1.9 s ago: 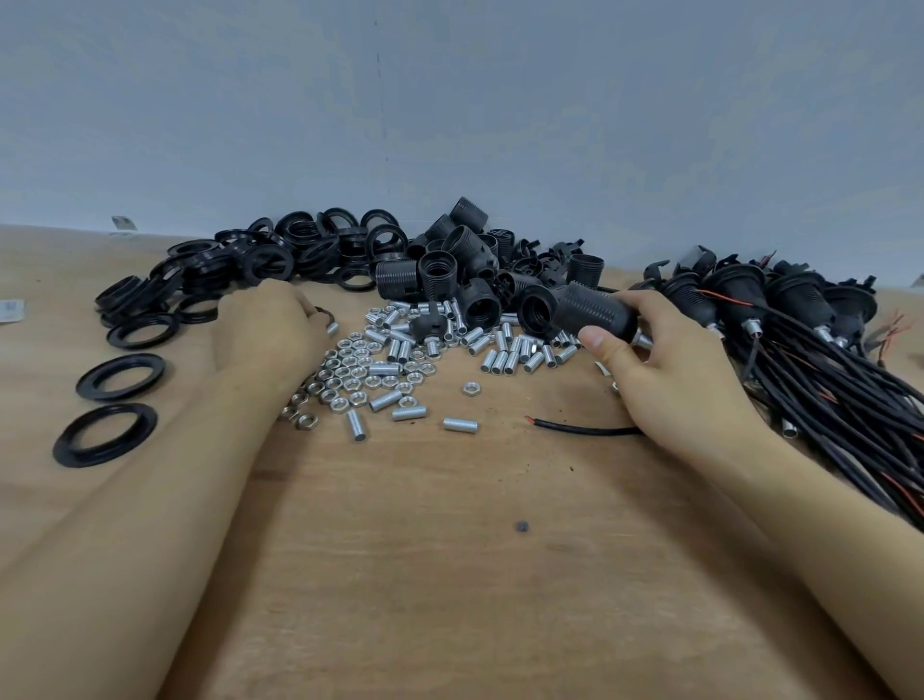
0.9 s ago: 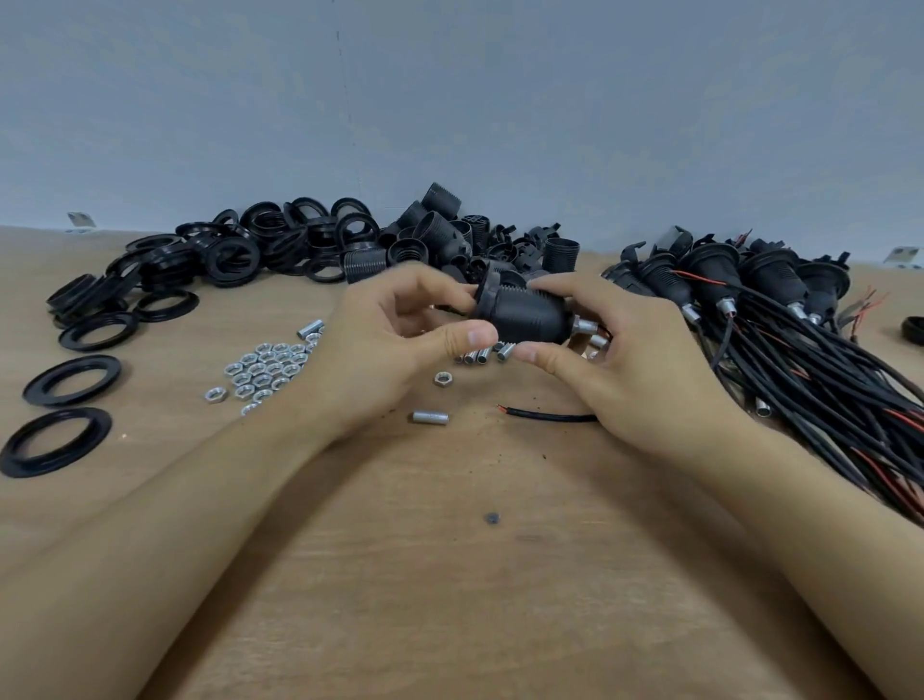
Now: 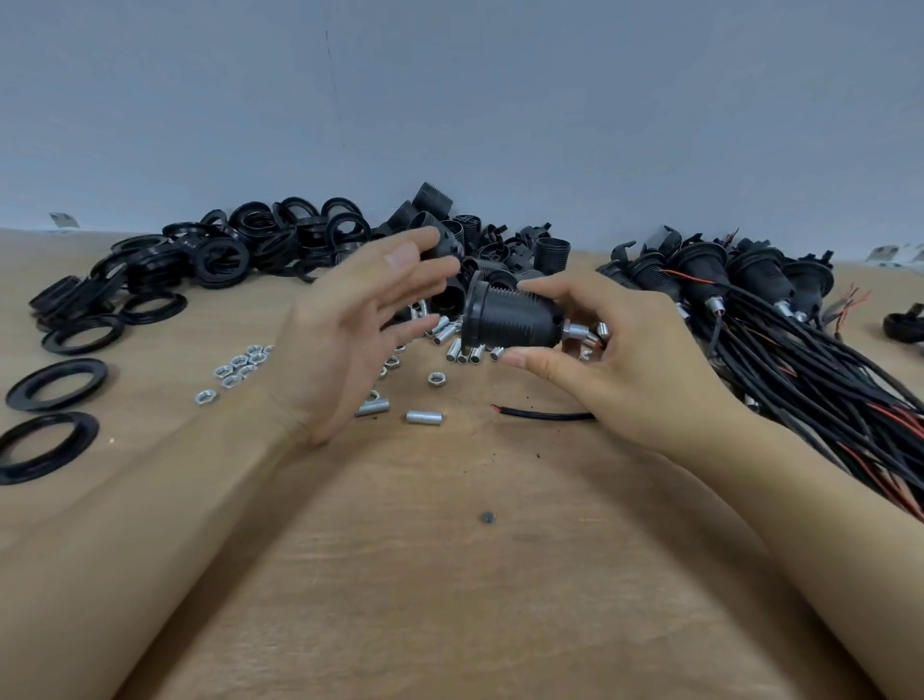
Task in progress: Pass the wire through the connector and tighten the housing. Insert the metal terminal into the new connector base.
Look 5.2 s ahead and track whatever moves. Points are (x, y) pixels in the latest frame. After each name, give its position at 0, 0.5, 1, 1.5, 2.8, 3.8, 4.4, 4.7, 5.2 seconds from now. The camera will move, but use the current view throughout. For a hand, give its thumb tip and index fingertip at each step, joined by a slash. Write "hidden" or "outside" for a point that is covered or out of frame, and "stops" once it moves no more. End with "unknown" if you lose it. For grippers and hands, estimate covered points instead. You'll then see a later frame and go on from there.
black lamp socket with cable: (520, 318) (525, 315) (764, 179) (769, 266) (762, 273) stops
black plastic shade ring: (475, 313) (486, 314) (735, 158) (766, 246) (758, 248) stops
silver hex nut: hidden hidden hidden hidden (404, 345) (478, 312) (479, 331) (477, 318) (488, 318)
silver threaded tube: hidden hidden hidden hidden (554, 281) (492, 313) (489, 332) (491, 318) (495, 318)
left hand: (400, 263)/(442, 249) (384, 245)/(440, 244) (389, 264)/(443, 254) (419, 343)/(429, 333) (414, 352)/(426, 334) (467, 306)/(492, 295) (469, 330)/(488, 305) (467, 324)/(482, 309) (423, 310)/(449, 261)
right hand: (506, 350)/(514, 293) (517, 340)/(517, 287) (737, 201)/(776, 168) (650, 296)/(656, 281) (558, 288)/(538, 262) (499, 323)/(489, 302) (499, 328)/(488, 318) (506, 322)/(488, 304) (507, 316)/(500, 327)

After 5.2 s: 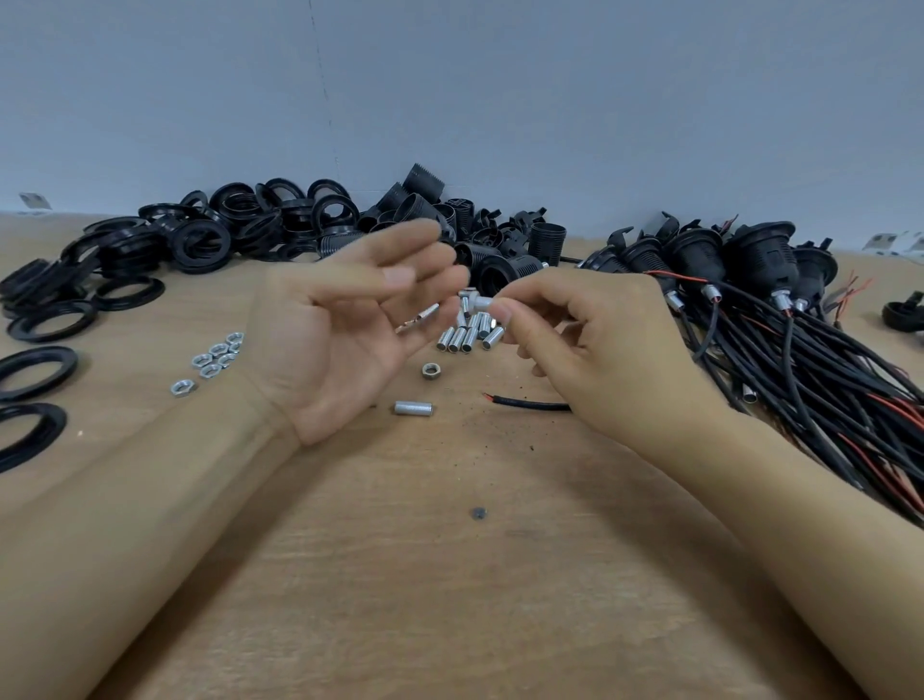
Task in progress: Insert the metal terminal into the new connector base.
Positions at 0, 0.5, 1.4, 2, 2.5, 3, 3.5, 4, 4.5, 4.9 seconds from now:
silver hex nut: (481, 305) (496, 300) (499, 306) (592, 248) (587, 283) (573, 286) (563, 295) (550, 302) (528, 311) (530, 309)
silver threaded tube: (488, 305) (501, 301) (499, 306) (590, 248) (585, 283) (571, 286) (562, 295) (548, 302) (526, 311) (529, 309)
left hand: (411, 295)/(439, 242) (421, 323)/(457, 246) (462, 360)/(479, 245) (396, 302)/(413, 278) (381, 317)/(373, 277) (377, 309)/(385, 282) (369, 301)/(374, 262) (422, 303)/(435, 276) (501, 210)/(503, 212) (483, 174)/(511, 174)
right hand: (500, 302)/(493, 314) (514, 293)/(501, 308) (517, 297)/(506, 315) (613, 247)/(595, 250) (603, 276)/(594, 291) (585, 283)/(577, 291) (574, 289)/(564, 297) (562, 296)/(551, 300) (542, 305)/(530, 312) (543, 305)/(535, 310)

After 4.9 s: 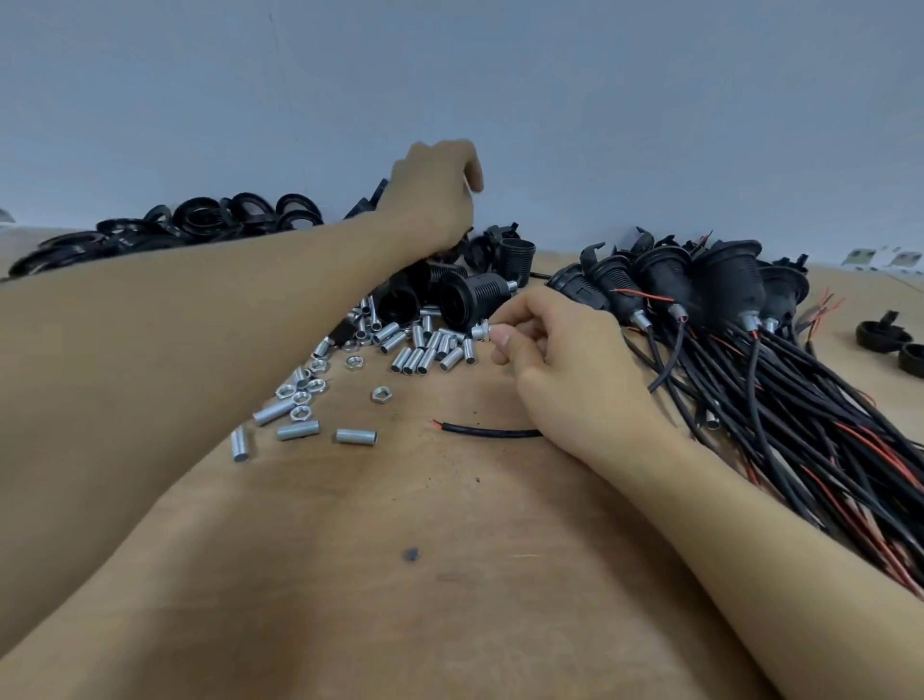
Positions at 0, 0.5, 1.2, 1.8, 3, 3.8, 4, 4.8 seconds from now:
silver hex nut: (484, 331) (491, 329) (477, 297) (449, 324) (451, 331) (450, 313) (448, 308) (447, 326)
silver threaded tube: (482, 331) (489, 329) (475, 297) (451, 324) (454, 331) (457, 313) (458, 308) (458, 332)
black plastic socket cap: hidden hidden (444, 295) (413, 319) (419, 318) (423, 309) (420, 306) (428, 307)
left hand: (446, 190)/(475, 190) (483, 259)/(488, 254) (449, 311)/(444, 263) (433, 328)/(423, 287) (421, 342)/(431, 293) (423, 323)/(438, 297) (416, 318)/(433, 287) (420, 314)/(434, 294)
right hand: (498, 327)/(488, 332) (506, 324)/(496, 331) (492, 293)/(482, 292) (464, 325)/(453, 322) (471, 300)/(488, 357) (474, 293)/(482, 318) (473, 300)/(483, 327) (467, 289)/(473, 343)

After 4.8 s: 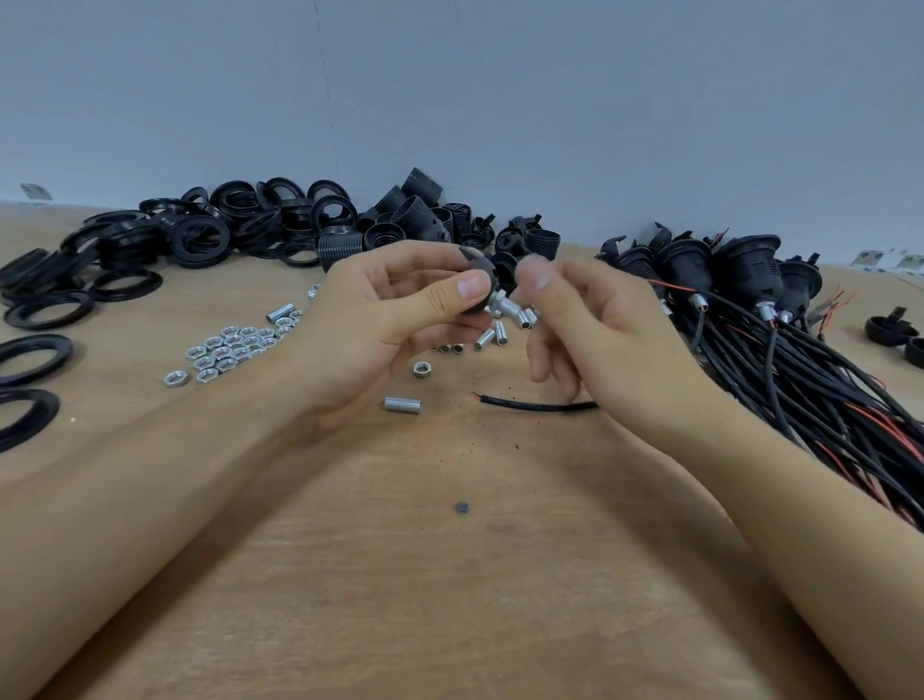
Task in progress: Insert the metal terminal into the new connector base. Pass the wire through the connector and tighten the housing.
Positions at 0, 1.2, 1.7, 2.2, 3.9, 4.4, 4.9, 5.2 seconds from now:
black plastic socket cap: (481, 283) (481, 291) (480, 291) (484, 298) (483, 333) (484, 332) (484, 337) (482, 328)
black two-core cable: hidden hidden hidden hidden hidden hidden (813, 263) (736, 209)
left hand: (476, 288)/(484, 272) (486, 314)/(485, 269) (480, 305)/(484, 270) (489, 326)/(483, 272) (503, 367)/(498, 310) (502, 368)/(501, 313) (501, 368)/(500, 312) (500, 360)/(492, 304)
right hand: (520, 266)/(519, 319) (511, 284)/(518, 327) (510, 279)/(520, 335) (513, 279)/(528, 340) unknown

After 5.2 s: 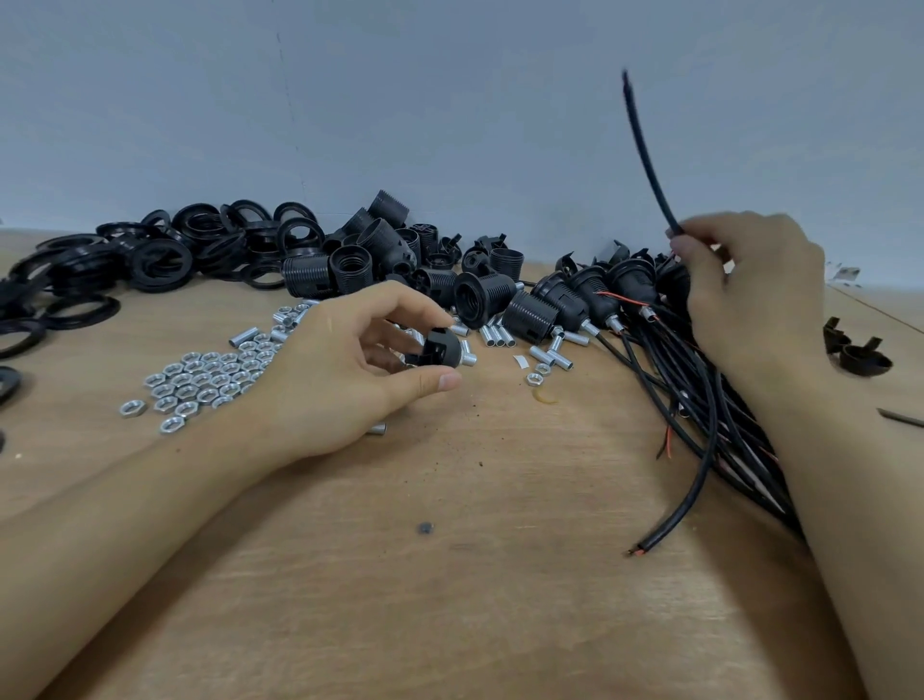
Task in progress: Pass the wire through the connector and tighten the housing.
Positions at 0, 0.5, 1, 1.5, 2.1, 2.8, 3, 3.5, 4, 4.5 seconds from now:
silver threaded tube: hidden (449, 320) (419, 289) hidden hidden hidden hidden hidden hidden hidden
black plastic socket cap: (442, 349) (423, 336) (423, 323) (439, 334) (424, 315) (432, 328) (432, 331) (425, 323) (418, 314) (424, 320)
black two-core cable: (679, 231) (579, 281) (856, 123) (723, 223) (652, 260) (639, 214) (631, 224) stops
left hand: (460, 380)/(452, 326) (450, 362)/(402, 316) (419, 305)/(444, 280) (425, 310)/(447, 324) (408, 284)/(444, 302) (421, 297)/(452, 317) (421, 300)/(452, 319) (411, 292)/(446, 310) (406, 284)/(435, 304) (408, 287)/(445, 304)
right hand: (684, 236)/(674, 230) (572, 283)/(558, 275) (867, 137)/(821, 162) (744, 200)/(726, 218) (619, 233)/(593, 205) (611, 202)/(581, 231) (592, 216)/(563, 239) (591, 227)/(564, 245) (587, 238)/(566, 253) (587, 240)/(564, 256)

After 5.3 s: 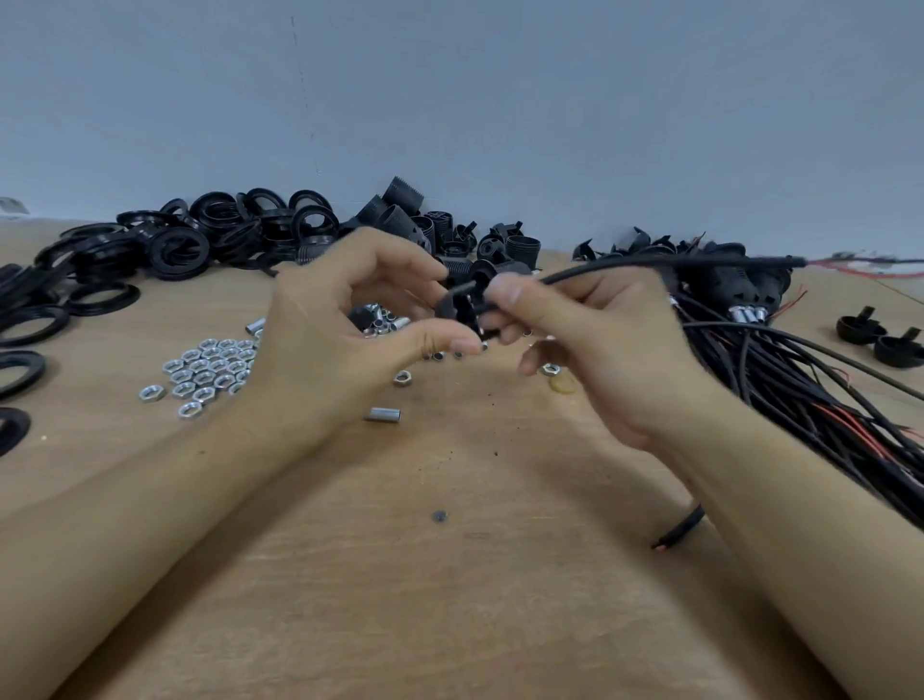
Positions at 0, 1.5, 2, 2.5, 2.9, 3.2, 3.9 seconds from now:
black plastic socket cap: (462, 306) (722, 270) (609, 362) (570, 381) (570, 383) (565, 391) (570, 368)
black two-core cable: (606, 264) (625, 357) (715, 498) (705, 515) stops
left hand: (480, 328)/(441, 274) (490, 381)/(480, 389) (377, 317)/(370, 270) (362, 315)/(362, 272) (379, 311)/(374, 263) (422, 327)/(407, 294) (416, 249)/(448, 255)
right hand: (501, 284)/(496, 302) (723, 227)/(665, 216) (557, 316)/(535, 307) (506, 314)/(503, 325) (508, 313)/(505, 325) (500, 323)/(498, 337) (512, 293)/(499, 288)

